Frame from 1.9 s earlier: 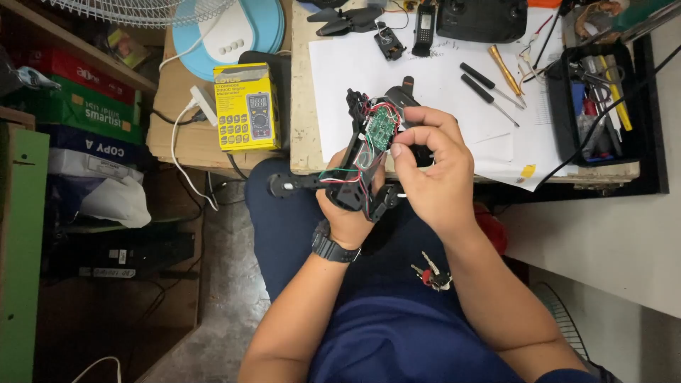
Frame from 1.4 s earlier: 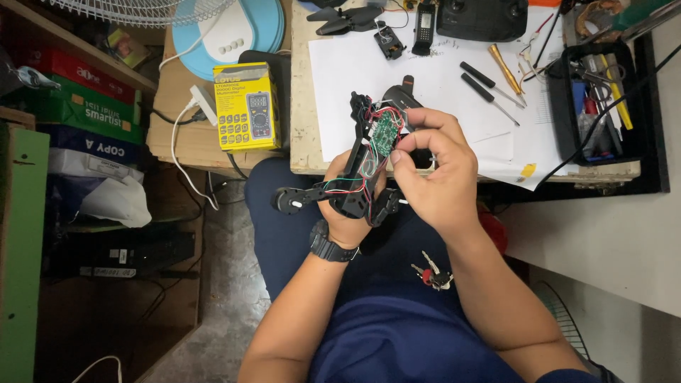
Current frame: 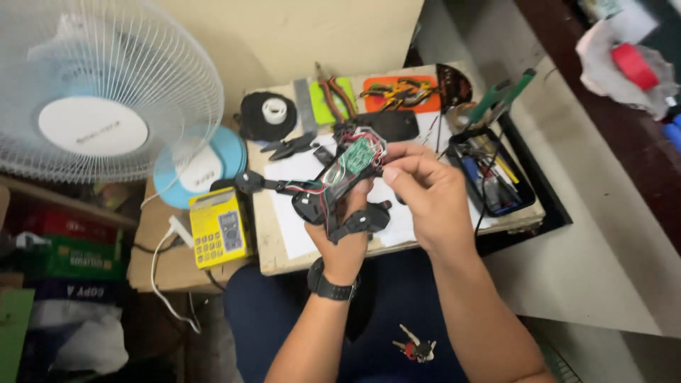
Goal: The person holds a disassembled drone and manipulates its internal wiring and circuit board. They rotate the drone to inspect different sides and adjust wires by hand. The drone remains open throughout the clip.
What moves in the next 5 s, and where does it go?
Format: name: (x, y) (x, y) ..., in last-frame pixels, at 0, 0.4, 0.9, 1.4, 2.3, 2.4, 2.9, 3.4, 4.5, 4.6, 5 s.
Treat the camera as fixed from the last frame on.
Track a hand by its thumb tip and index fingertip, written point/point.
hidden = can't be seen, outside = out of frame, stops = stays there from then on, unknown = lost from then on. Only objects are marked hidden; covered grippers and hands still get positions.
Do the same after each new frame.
open black drone with green circuit board: (343, 172) (358, 174) (362, 176) (345, 187) (335, 192) (336, 192) (334, 192) (336, 198) stops
left hand: (360, 181)/(352, 175) (378, 183)/(369, 172) (383, 184)/(373, 174) (369, 192)/(360, 183) (361, 197)/(347, 188) (363, 197)/(350, 190) (359, 195)/(352, 193) (358, 207)/(343, 204) stops
right hand: (387, 173)/(384, 171) (398, 174)/(396, 172) (399, 174)/(398, 172) (384, 185)/(384, 185) (373, 193)/(374, 191) (374, 193)/(374, 191) (373, 190)/(374, 189) (374, 190)/(375, 192) (369, 194)/(371, 192) stops

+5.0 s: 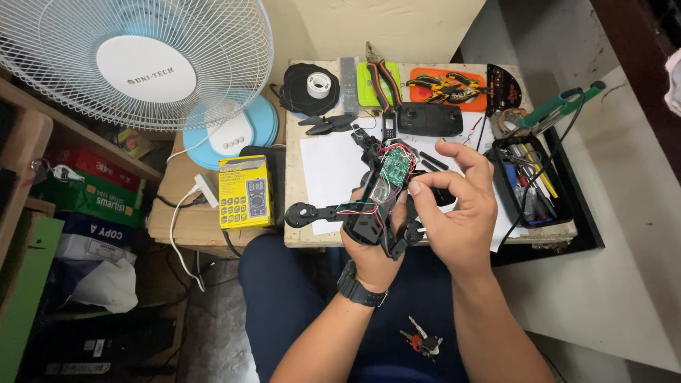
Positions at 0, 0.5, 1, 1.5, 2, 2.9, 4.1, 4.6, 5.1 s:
open black drone with green circuit board: (384, 185) (388, 191) (387, 193) (389, 194) (392, 192) (391, 194) (394, 195) (401, 197) (394, 190)
left hand: (405, 195)/(388, 192) (403, 194)/(392, 194) (400, 195)/(393, 196) (400, 199)/(392, 196) (404, 199)/(391, 196) (406, 198)/(392, 193) (402, 200)/(395, 203) (404, 202)/(399, 202) (405, 198)/(400, 198)
right hand: (414, 185)/(417, 184) (415, 189)/(419, 189) (411, 194)/(416, 194) (415, 192)/(418, 193) (422, 191)/(420, 191) (423, 188)/(422, 190) (421, 193)/(422, 196) (426, 197)/(426, 200) (417, 191)/(419, 193)

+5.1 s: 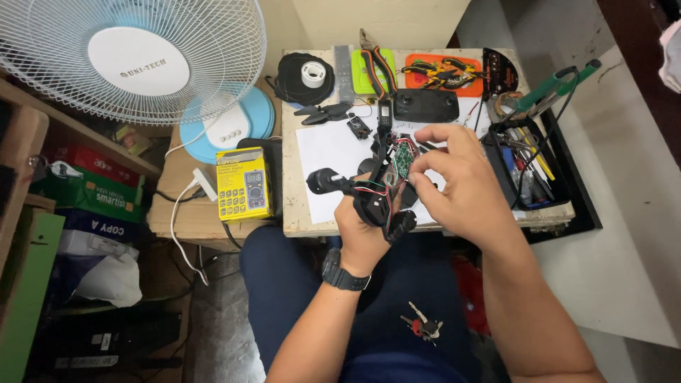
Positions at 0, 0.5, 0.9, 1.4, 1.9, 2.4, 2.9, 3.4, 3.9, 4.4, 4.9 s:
open black drone with green circuit board: (390, 174) (392, 177) (385, 173) (385, 175) (382, 177) (388, 178) (387, 174) (373, 174) (363, 189) (370, 196) (374, 200)
left hand: (401, 182)/(397, 182) (401, 182)/(398, 182) (404, 184)/(397, 174) (401, 186)/(396, 187) (396, 180)/(390, 179) (404, 182)/(401, 182) (399, 181)/(400, 184) (374, 171)/(375, 161) (347, 187)/(370, 168) (355, 193)/(373, 180) (361, 199)/(382, 183)
right hand: (413, 175)/(415, 177) (413, 180)/(416, 185) (420, 179)/(413, 181) (433, 163)/(416, 171) (405, 235)/(404, 167) (400, 191)/(414, 170) (400, 188)/(423, 160) (380, 201)/(403, 176) (416, 192)/(408, 184) (406, 201)/(400, 194) (407, 208)/(401, 204)

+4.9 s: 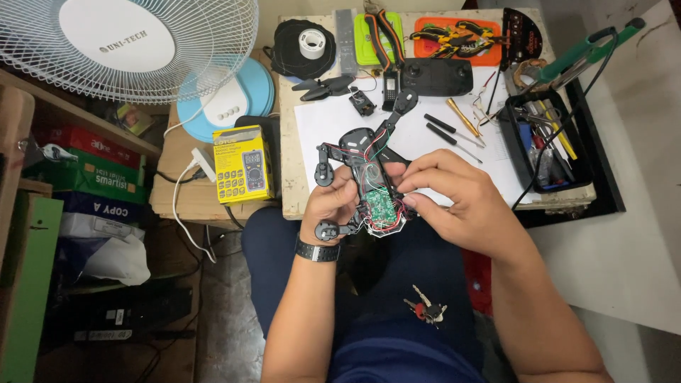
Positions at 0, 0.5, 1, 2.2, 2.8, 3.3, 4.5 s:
left hand: (358, 183)/(381, 165) (345, 190)/(357, 179) (358, 190)/(379, 174) (356, 193)/(380, 172) (356, 198)/(355, 186) (358, 195)/(360, 186) (354, 190)/(364, 179)

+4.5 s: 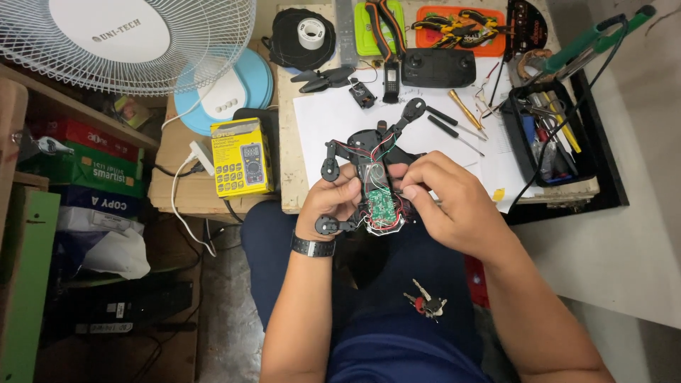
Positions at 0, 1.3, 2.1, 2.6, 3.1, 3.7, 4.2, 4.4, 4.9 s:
open black drone with green circuit board: (375, 183) (371, 182) (379, 187) (377, 190) (375, 196) (381, 199) stops
left hand: (355, 183)/(365, 173) (353, 183)/(364, 171) (366, 191)/(357, 190) (356, 196)/(356, 187) (377, 205)/(369, 185) (373, 210)/(371, 193) stops
right hand: (407, 186)/(403, 191) (400, 186)/(394, 190) (409, 200)/(407, 197) (406, 198)/(401, 198) (409, 205)/(402, 209) (407, 206)/(401, 210) (408, 205)/(402, 209) stops

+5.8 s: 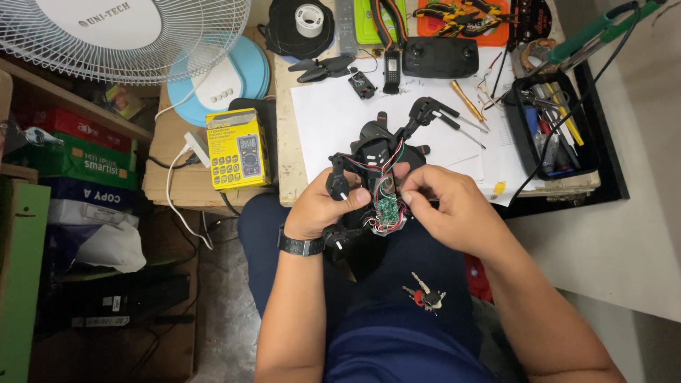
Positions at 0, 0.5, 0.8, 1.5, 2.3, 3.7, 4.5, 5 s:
open black drone with green circuit board: (382, 187) (372, 174) (362, 168) (366, 167) (359, 167) (338, 172) (370, 196) (390, 226)
left hand: (364, 193)/(363, 185) (359, 175)/(378, 163) (349, 166)/(371, 150) (357, 183)/(377, 153) (353, 171)/(341, 160) (335, 166)/(334, 165) (369, 202)/(369, 182) (415, 242)/(395, 233)
right hand: (409, 195)/(408, 197) (416, 180)/(401, 177) (397, 193)/(389, 165) (390, 207)/(389, 171) (388, 204)/(387, 159) (396, 163)/(401, 144) (418, 210)/(419, 178) (414, 256)/(423, 201)

